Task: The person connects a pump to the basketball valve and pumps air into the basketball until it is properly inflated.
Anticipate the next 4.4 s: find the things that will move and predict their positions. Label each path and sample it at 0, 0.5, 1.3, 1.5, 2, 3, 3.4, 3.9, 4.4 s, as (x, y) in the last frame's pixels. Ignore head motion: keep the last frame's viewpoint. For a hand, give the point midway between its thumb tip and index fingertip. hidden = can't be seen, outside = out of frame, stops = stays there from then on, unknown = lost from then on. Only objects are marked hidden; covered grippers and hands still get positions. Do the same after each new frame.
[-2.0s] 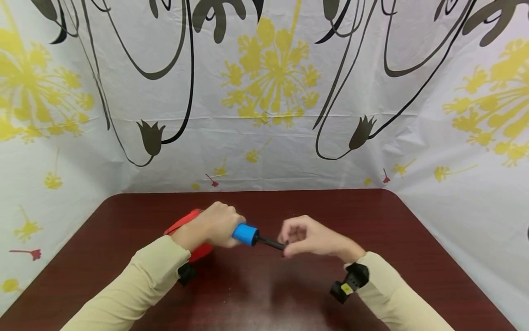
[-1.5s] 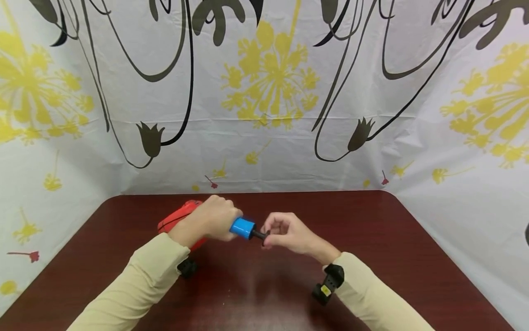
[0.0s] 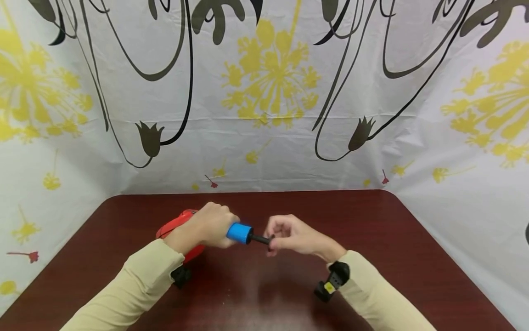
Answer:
blue hand pump: (238, 233) (233, 234) (231, 235) (237, 233) (233, 231) (231, 229) (239, 233) (239, 230) (228, 226)
right hand: (278, 244) (309, 252) (301, 251) (284, 247) (298, 250) (290, 243) (278, 242) (276, 237) (295, 240)

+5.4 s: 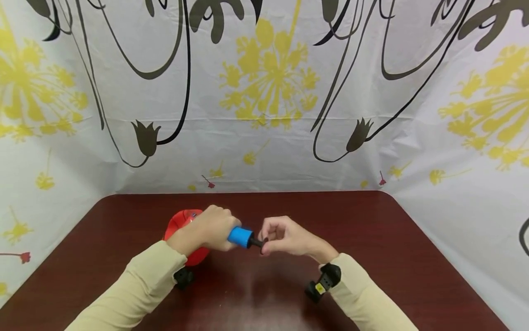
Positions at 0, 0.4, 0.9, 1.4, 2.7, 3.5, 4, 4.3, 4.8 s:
blue hand pump: (239, 236) (237, 233) (236, 240) (236, 234) (229, 230) (228, 230) (235, 235) (229, 230) (237, 233)
small red basketball: (187, 236) (185, 237) (183, 236) (177, 236) (171, 228) (172, 230) (183, 234) (174, 232) (185, 233)
left hand: (239, 239) (238, 238) (237, 243) (234, 238) (229, 234) (228, 235) (233, 239) (230, 235) (235, 236)
right hand: (273, 245) (306, 249) (270, 251) (286, 249) (302, 247) (295, 245) (278, 247) (297, 245) (281, 243)

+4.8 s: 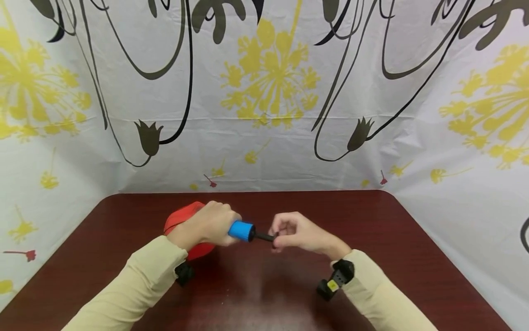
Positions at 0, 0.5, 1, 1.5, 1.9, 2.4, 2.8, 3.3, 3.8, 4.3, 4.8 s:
small red basketball: (188, 231) (198, 235) (185, 230) (189, 230) (185, 224) (185, 227) (191, 228) (178, 228) (176, 229) (182, 229) (185, 229)

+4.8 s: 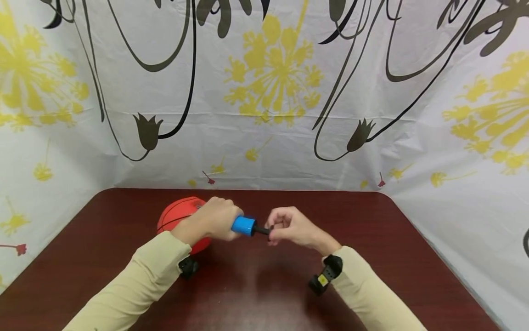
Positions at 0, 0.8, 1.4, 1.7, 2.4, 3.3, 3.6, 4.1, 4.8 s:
blue hand pump: (242, 225) (240, 226) (236, 225) (240, 233) (237, 232) (237, 221) (237, 224) (227, 222) (227, 224)
small red basketball: (184, 225) (184, 228) (174, 225) (181, 231) (181, 227) (182, 224) (179, 223) (173, 223) (172, 224)
left hand: (240, 229) (238, 231) (234, 231) (236, 235) (235, 235) (237, 226) (237, 227) (229, 227) (228, 230)
right hand: (278, 234) (271, 233) (283, 240) (280, 244) (270, 240) (300, 239) (274, 234) (297, 237) (295, 243)

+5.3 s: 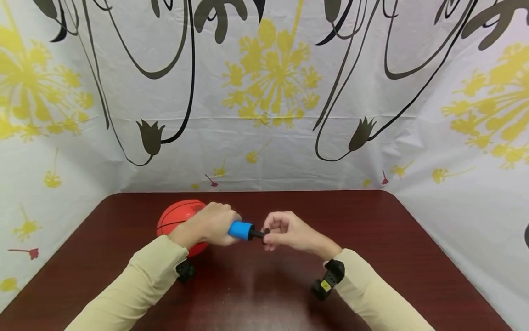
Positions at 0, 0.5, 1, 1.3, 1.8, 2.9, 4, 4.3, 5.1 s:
blue hand pump: (239, 230) (241, 230) (242, 225) (235, 227) (240, 229) (227, 227) (238, 229) stops
small red basketball: (184, 228) (180, 231) (187, 231) (171, 228) (183, 235) (167, 227) (175, 232) (190, 226) (182, 233)
left hand: (239, 234) (240, 235) (242, 232) (235, 233) (239, 236) (227, 233) (238, 233) (243, 233) (236, 232)
right hand: (272, 238) (288, 240) (298, 239) (293, 241) (285, 239) (299, 243) (303, 241) (273, 235) (276, 235)

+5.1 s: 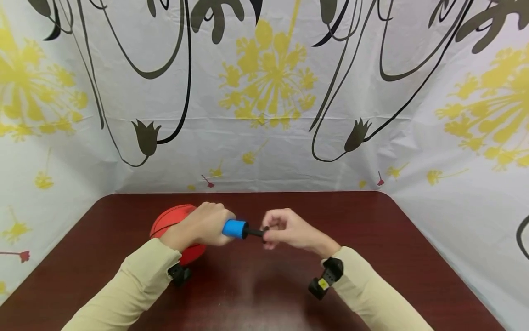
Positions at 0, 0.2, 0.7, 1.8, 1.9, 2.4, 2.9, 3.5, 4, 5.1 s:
right hand: (272, 236) (266, 237) (290, 237) (269, 237) (275, 237) (283, 237) (294, 235) (270, 236) (287, 238) (265, 245)

